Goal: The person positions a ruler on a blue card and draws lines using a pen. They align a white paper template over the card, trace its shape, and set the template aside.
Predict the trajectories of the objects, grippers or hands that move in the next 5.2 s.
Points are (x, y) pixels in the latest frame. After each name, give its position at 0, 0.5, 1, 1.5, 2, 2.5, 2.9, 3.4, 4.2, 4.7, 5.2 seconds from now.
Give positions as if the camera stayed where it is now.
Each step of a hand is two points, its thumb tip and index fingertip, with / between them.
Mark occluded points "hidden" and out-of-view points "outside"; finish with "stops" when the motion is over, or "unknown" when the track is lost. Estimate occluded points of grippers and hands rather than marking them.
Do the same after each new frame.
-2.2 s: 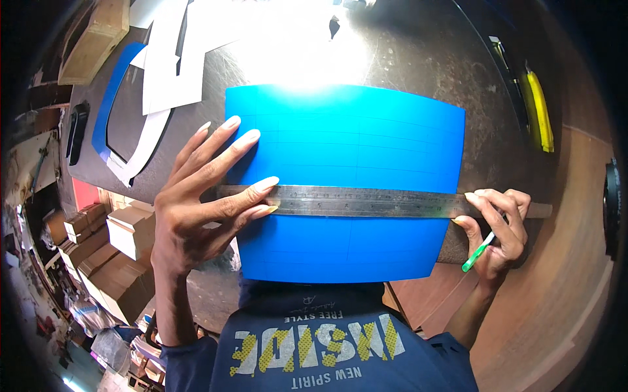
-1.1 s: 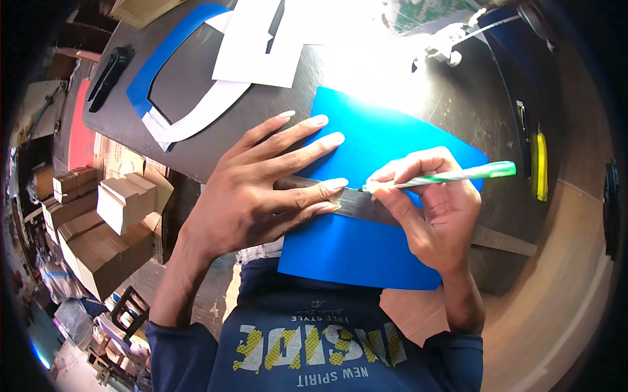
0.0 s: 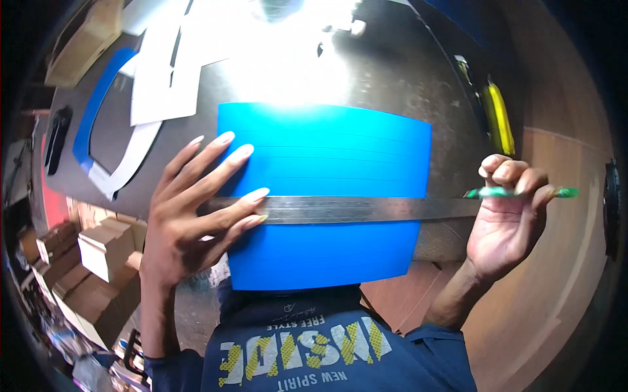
blue card: (326, 191) (321, 190) (316, 189) (311, 189) (322, 185) (325, 186) (328, 188) (327, 188) (327, 190) (326, 187) (320, 185)
steel ruler: (358, 209) (370, 208) (372, 210) (371, 210) (357, 209) (372, 225) (392, 203) (385, 239) (380, 238) stops
green and white pen: (520, 193) (439, 240) (441, 240) (441, 240) (449, 238) (467, 238) (470, 230) (472, 258) (473, 259) (510, 250) (458, 213)
left hand: (251, 217)/(263, 196) (241, 215)/(249, 194) unknown
right hand: (534, 190)/(507, 187) (411, 220)/(426, 195) (409, 220)/(420, 196) (406, 221)/(419, 197) (414, 216)/(424, 196) (431, 227)/(453, 204) (442, 218)/(461, 200) (444, 239)/(459, 223) (446, 238)/(460, 221) (502, 239)/(498, 226) (405, 231)/(427, 212)

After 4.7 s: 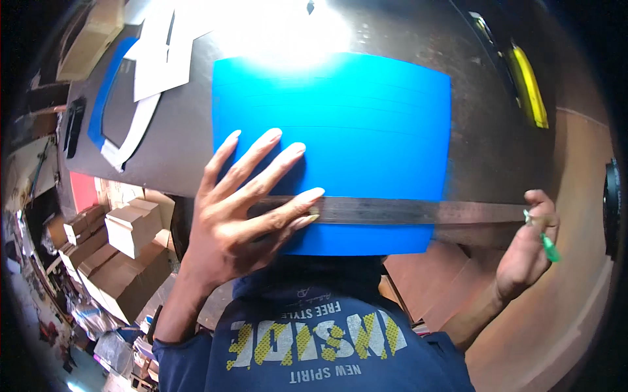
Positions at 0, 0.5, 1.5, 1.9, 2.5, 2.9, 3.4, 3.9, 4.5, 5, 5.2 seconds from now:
blue card: (332, 152) (322, 151) (322, 151) (322, 152) (322, 152) (323, 151) (351, 121) stops
steel ruler: (392, 212) (393, 212) (383, 215) (384, 215) (383, 213) (383, 213) (421, 187) (400, 184) (393, 186) stops
green and white pen: (543, 238) (482, 183) (472, 187) (471, 186) (470, 188) (469, 206) (502, 201) (484, 221) (480, 229) stops
left hand: (295, 214)/(318, 197) (289, 215)/(303, 197) (286, 217)/(307, 197) (286, 218)/(306, 197) (285, 218)/(305, 198) (295, 225)/(309, 191) (329, 224)/(339, 161) (278, 196)/(292, 170) (264, 199)/(277, 172) (259, 196)/(273, 169) (259, 196)/(273, 169)
right hand: (535, 223)/(530, 207) (419, 202)/(444, 179) (403, 198)/(423, 185) (402, 197)/(426, 183) (400, 199)/(422, 184) (396, 201)/(414, 192) (482, 201)/(496, 173) (463, 197)/(474, 172) (453, 196)/(466, 173) unknown

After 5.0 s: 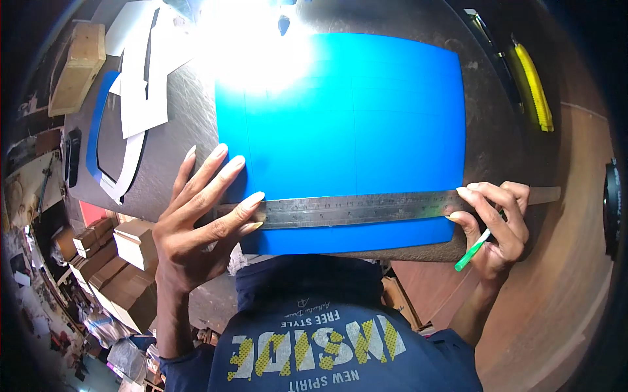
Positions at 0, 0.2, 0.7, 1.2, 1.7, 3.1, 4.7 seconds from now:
steel ruler: (383, 208) (382, 207) (375, 206) (331, 213) hidden (422, 198) (523, 147)
green and white pen: (477, 248) (477, 247) (491, 238) (390, 175) (391, 159) (488, 186) (526, 169)
left hand: (253, 222)/(263, 199) (253, 222)/(263, 199) (253, 221)/(266, 198) (267, 224)/(278, 200) unknown

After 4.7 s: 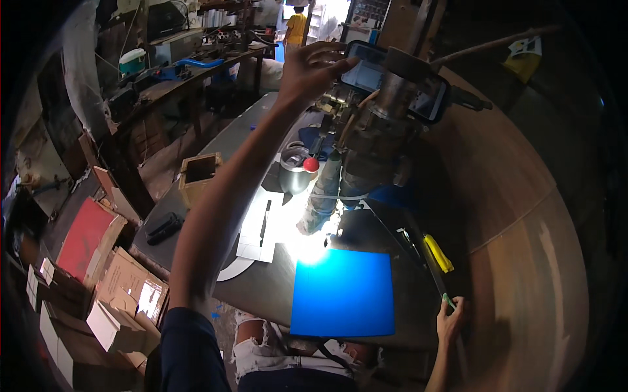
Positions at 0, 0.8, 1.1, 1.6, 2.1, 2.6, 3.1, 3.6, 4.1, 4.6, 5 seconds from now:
blue card: (343, 292) (343, 292) (343, 292) (343, 292) (343, 292) (313, 299) (312, 302) (307, 307) stops
green and white pen: (448, 301) (449, 301) (449, 302) (448, 302) (458, 297) (435, 282) (429, 290) (443, 293) (464, 278) (419, 364) (383, 379)
long dark flexible straightedge strip: (389, 233) (389, 233) (389, 233) (389, 233) (389, 233) (389, 233) (385, 244) (394, 230) (438, 216) (370, 289) (330, 314)
left hand: (361, 60)/(341, 46) (366, 68)/(341, 48) (365, 65)/(343, 50) (370, 71)/(342, 51) (294, 271)/(294, 257) (291, 331)/(281, 299) (321, 311)/(306, 273) (311, 324)/(284, 273) (215, 276)/(208, 256) (309, 312)/(304, 281) (322, 315)/(301, 273)
right hand: (445, 299)/(453, 299) (446, 296)/(454, 300) (446, 296)/(454, 301) (447, 296)/(455, 301) (451, 291)/(454, 289) (423, 279)/(430, 270) (420, 284)/(430, 286) (426, 276)/(427, 270) (459, 256)/(450, 252) (401, 351)/(407, 335) (363, 367)/(367, 347)

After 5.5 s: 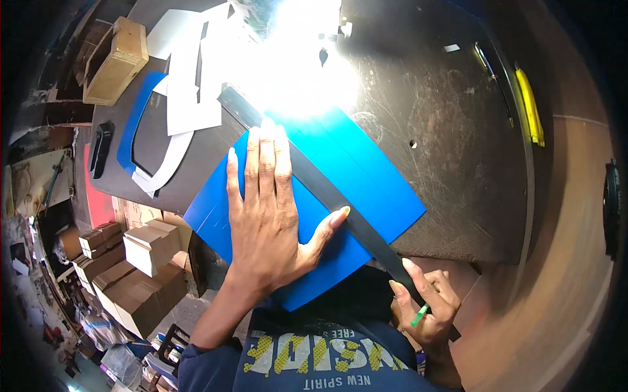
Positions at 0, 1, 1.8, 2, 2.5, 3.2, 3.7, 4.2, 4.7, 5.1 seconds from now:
blue card: (306, 204) (306, 202) (301, 202) (296, 205) hidden hidden (303, 204) (309, 205) (324, 156) (317, 158)
green and white pen: (420, 315) (421, 312) (483, 257) (446, 191) (393, 152) (427, 213) (473, 255) (463, 301) (459, 289) (423, 304)
long dark flexible straightedge strip: (341, 208) (344, 206) (342, 206) (343, 206) hidden hidden (347, 222) (387, 211) (382, 206) (310, 221)
right hand: (394, 285)/(406, 257) (397, 284)/(407, 257) (538, 273)/(489, 217) (440, 193)/(443, 173) (343, 163)/(344, 144) (377, 209)/(378, 202) (432, 237)/(414, 225) (442, 278)/(444, 261) (420, 267)/(430, 253) (386, 287)/(400, 273)

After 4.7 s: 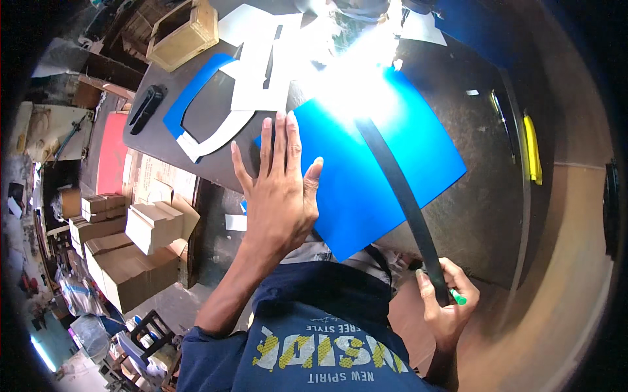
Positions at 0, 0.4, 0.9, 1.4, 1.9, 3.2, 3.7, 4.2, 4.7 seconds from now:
green and white pen: (457, 297) (422, 310) (422, 313) (423, 313) (421, 315) (392, 159) (389, 162) (426, 236) (399, 302)
long dark flexible straightedge strip: (407, 201) (345, 210) (345, 208) (345, 207) (344, 212) (353, 207) (352, 209) (354, 212) (351, 207)
left hand: (315, 163)/(287, 118) (327, 182)/(293, 126) (327, 188)/(296, 132) (328, 188)/(300, 132) unknown
right hand: (424, 274)/(434, 262) (390, 291)/(405, 279) (389, 291)/(403, 281) (390, 293)/(406, 281) (389, 294)/(403, 282) (347, 159)/(350, 149) (345, 157)/(351, 151) (383, 223)/(392, 219) (402, 291)/(415, 267)

